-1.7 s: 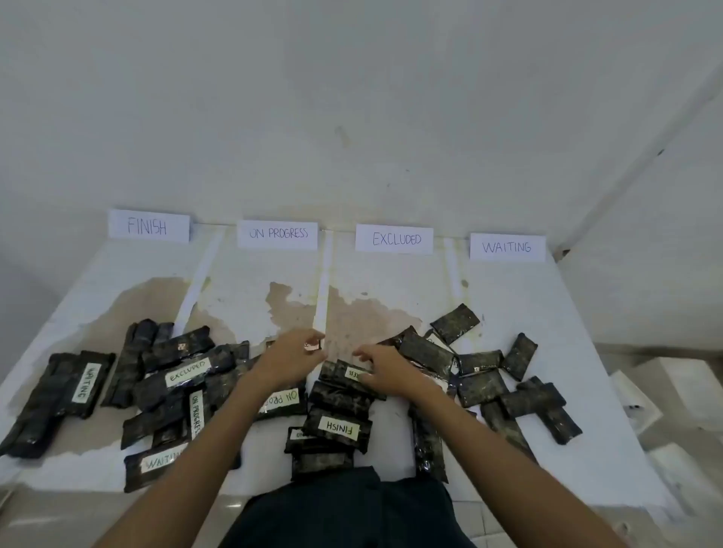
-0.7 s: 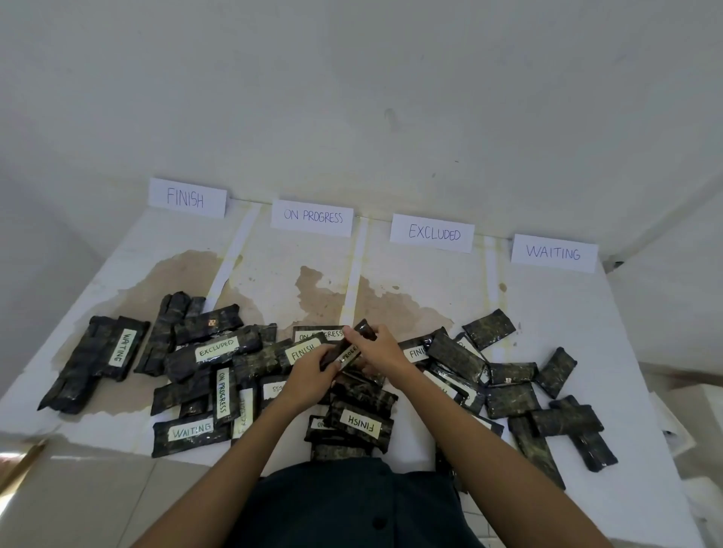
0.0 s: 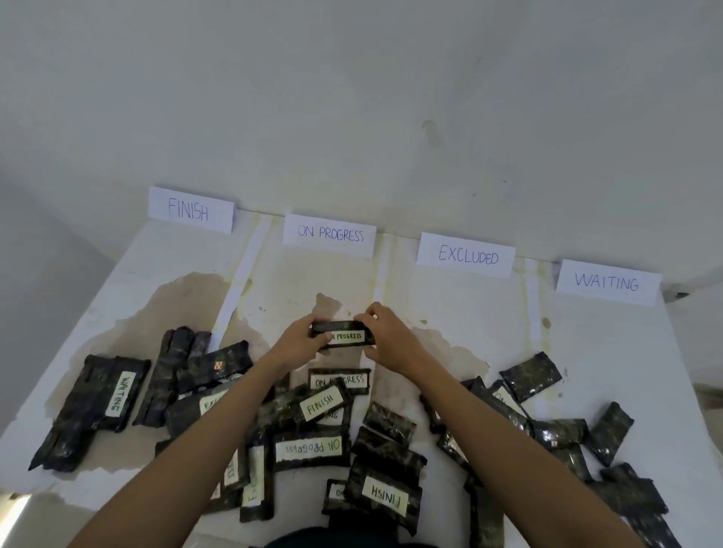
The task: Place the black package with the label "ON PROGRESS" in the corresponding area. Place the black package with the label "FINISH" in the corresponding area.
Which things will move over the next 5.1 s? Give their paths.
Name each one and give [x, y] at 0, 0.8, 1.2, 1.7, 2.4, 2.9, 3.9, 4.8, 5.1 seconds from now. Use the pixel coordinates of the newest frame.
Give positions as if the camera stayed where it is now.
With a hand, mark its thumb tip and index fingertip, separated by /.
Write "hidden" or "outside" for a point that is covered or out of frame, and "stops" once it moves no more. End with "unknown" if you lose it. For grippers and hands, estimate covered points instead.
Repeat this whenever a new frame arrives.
small black ON PROGRESS package: [342, 334] [347, 263] stops
slim black ON PROGRESS package: [339, 381] [339, 381] [339, 381] [332, 379] [288, 266] [289, 252] stops
small black FINISH package: [320, 403] [320, 403] [320, 403] [320, 403] [320, 403] [320, 403] [308, 383] [218, 253] [223, 242]
left hand: [329, 333]/[329, 324] [327, 271]/[332, 266] [321, 302]/[321, 291] [306, 366]/[309, 351] [259, 281]/[258, 257] [261, 270]/[261, 247] [251, 373]/[255, 351] [188, 274]/[182, 248] [198, 265]/[192, 244]
right hand: [364, 343]/[358, 319] [364, 273]/[362, 255] [363, 314]/[359, 291] [359, 394]/[343, 363] [306, 278]/[298, 254] [305, 265]/[297, 239] [318, 397]/[306, 366] [226, 261]/[227, 247] [231, 250]/[233, 237]

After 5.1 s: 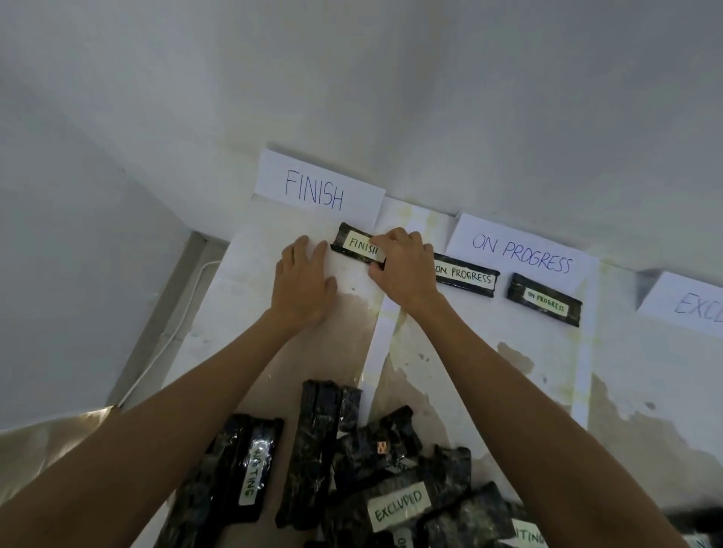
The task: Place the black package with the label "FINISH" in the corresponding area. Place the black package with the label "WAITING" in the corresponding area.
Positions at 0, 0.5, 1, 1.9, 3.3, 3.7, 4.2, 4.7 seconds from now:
long thick black WAITING package: [310, 453] [310, 453] [319, 447] outside outside outside outside outside
black FINISH package with orange sticker: [377, 447] [377, 447] [373, 438] hidden [357, 392] stops
left hand: [329, 277]/[318, 242] [327, 321]/[327, 297] [337, 430]/[315, 399] outside/[435, 526] outside outside outside outside
right hand: [377, 260]/[375, 238] [376, 304]/[368, 274] [404, 438]/[389, 406] outside/[520, 546] outside outside outside outside

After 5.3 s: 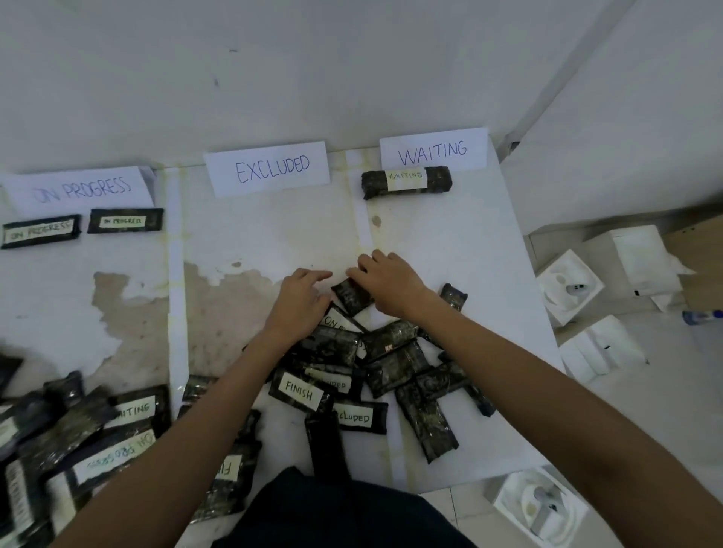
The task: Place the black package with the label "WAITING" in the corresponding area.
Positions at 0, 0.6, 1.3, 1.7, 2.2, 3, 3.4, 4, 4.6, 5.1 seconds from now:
small black WAITING package: [355, 293] [366, 271] [387, 251] [471, 206] [470, 186] stops
small black WAITING package: [448, 303] [448, 303] [448, 303] [448, 303] [448, 303] [442, 328] [439, 305] [421, 310] [417, 241] [410, 217]
left hand: [325, 293]/[329, 273] [340, 285]/[345, 271] [370, 255]/[368, 247] [401, 244]/[405, 222] [415, 249]/[409, 225] [398, 302]/[399, 283] [419, 311]/[424, 301] [420, 302]/[419, 292] [395, 245]/[383, 235] [362, 243]/[360, 222]
right hand: [377, 289]/[352, 265] [364, 285]/[353, 273] [393, 273]/[392, 225] [482, 217]/[473, 185] [478, 194]/[468, 168] [432, 302]/[453, 285] [443, 300]/[447, 275] [427, 296]/[426, 266] [435, 254]/[428, 225] [429, 225]/[418, 199]

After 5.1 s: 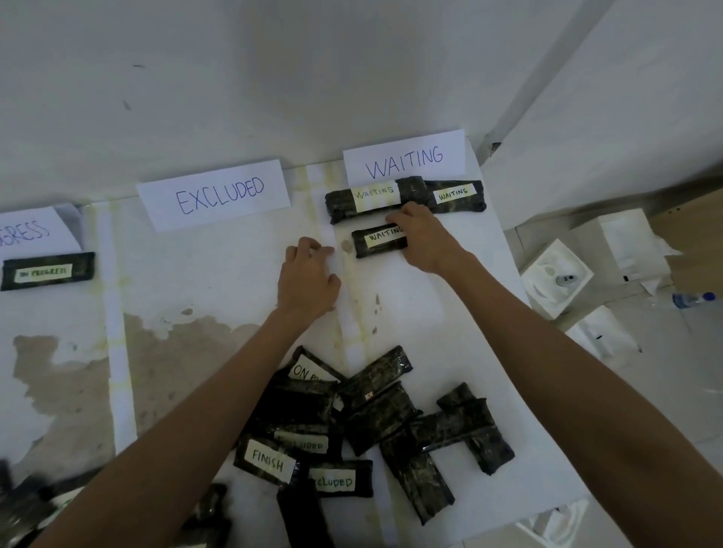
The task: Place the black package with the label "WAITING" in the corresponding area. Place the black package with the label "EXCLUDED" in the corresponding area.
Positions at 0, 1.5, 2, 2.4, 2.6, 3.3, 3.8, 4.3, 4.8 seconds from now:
small black EXCLUDED package: [375, 376] [359, 367] [335, 349] [287, 277] [279, 247] [277, 225] stops
wide black ON PROGRESS package: [299, 401] [299, 401] [299, 401] [299, 401] [299, 401] [299, 401] [266, 396] [255, 389] [228, 370]
left hand: [331, 274]/[327, 248] [319, 380]/[326, 361] [302, 360]/[300, 342] [241, 311]/[231, 275] [223, 290]/[210, 253] [226, 272]/[218, 237] [228, 362]/[232, 332] [222, 392]/[234, 367] [200, 382]/[209, 362]
right hand: [406, 245]/[391, 216] [362, 407]/[356, 379] [348, 378]/[342, 335] [308, 293]/[299, 260] [302, 253]/[289, 229] [304, 229]/[285, 202] [259, 418]/[257, 353] [258, 382]/[255, 324] [255, 366]/[248, 322]

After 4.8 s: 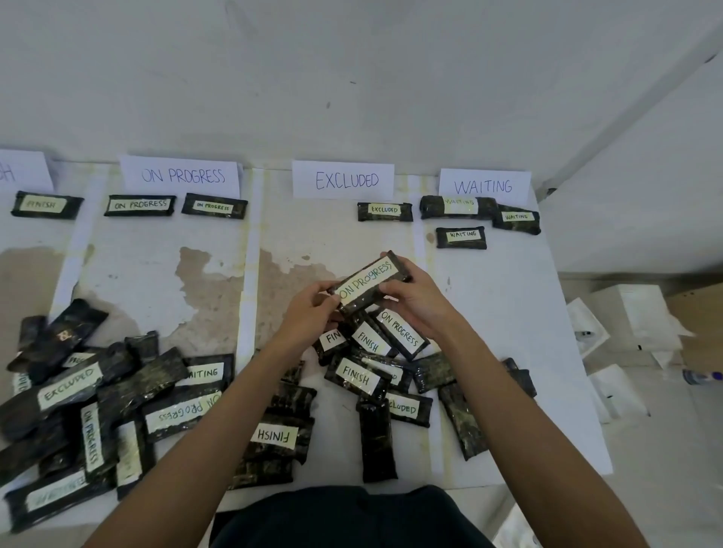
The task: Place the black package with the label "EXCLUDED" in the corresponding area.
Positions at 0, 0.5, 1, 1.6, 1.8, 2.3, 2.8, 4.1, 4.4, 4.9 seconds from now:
wide black ON PROGRESS package: [368, 282] [297, 282] [220, 240] [219, 233] stops
long thick black EXCLUDED package: [68, 388] [68, 388] [68, 388] [68, 388] [68, 388] [76, 384] [78, 375] [306, 223] [308, 211] [309, 211]
left hand: [335, 294]/[342, 284] [257, 274]/[269, 259] [183, 245]/[192, 234] [177, 248]/[179, 234] [157, 269]/[165, 254] [52, 397]/[61, 370] [52, 387]/[44, 352] [275, 266]/[269, 228] [289, 258]/[282, 224] [292, 305]/[300, 281]
right hand: [379, 289]/[377, 260] [314, 295]/[310, 254] [232, 253]/[236, 225] [233, 244]/[229, 215] [220, 259]/[214, 229] [99, 388]/[76, 359] [109, 376]/[90, 346] [330, 236]/[322, 214] [331, 224]/[324, 202] [327, 291]/[322, 274]

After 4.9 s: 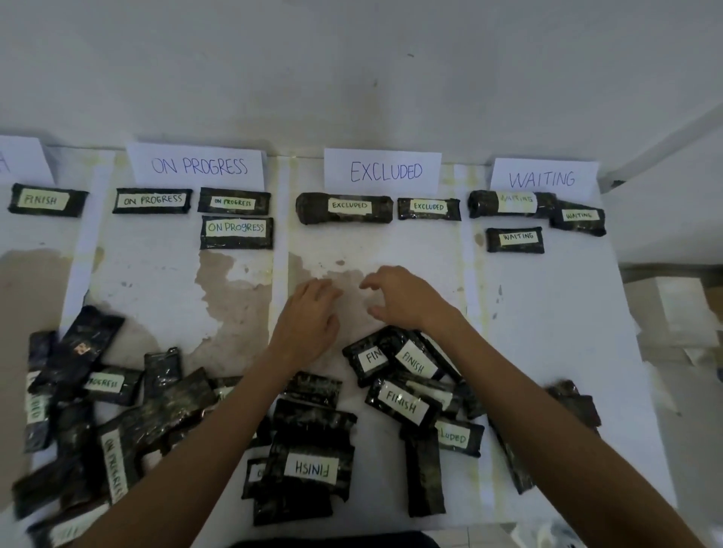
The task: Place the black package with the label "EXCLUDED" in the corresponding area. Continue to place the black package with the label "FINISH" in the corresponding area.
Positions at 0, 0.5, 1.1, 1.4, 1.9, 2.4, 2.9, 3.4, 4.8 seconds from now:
wide black FINISH package: [415, 358] [401, 351] [306, 330] [231, 326] [31, 285] [18, 238] outside [6, 239] [6, 239]
black FINISH package with orange sticker: [79, 350] [79, 350] [79, 350] [79, 350] [79, 350] [79, 350] [79, 350] [76, 356] outside
left hand: [328, 319]/[336, 291] [356, 339]/[360, 320] [279, 320]/[288, 314] [187, 319]/[190, 298] outside outside outside outside outside
right hand: [368, 306]/[361, 283] [377, 354]/[380, 297] [315, 356]/[307, 305] [242, 350]/[236, 303] [51, 305]/[51, 270] [38, 258]/[37, 227] [36, 262]/[24, 238] [74, 368]/[34, 353] outside

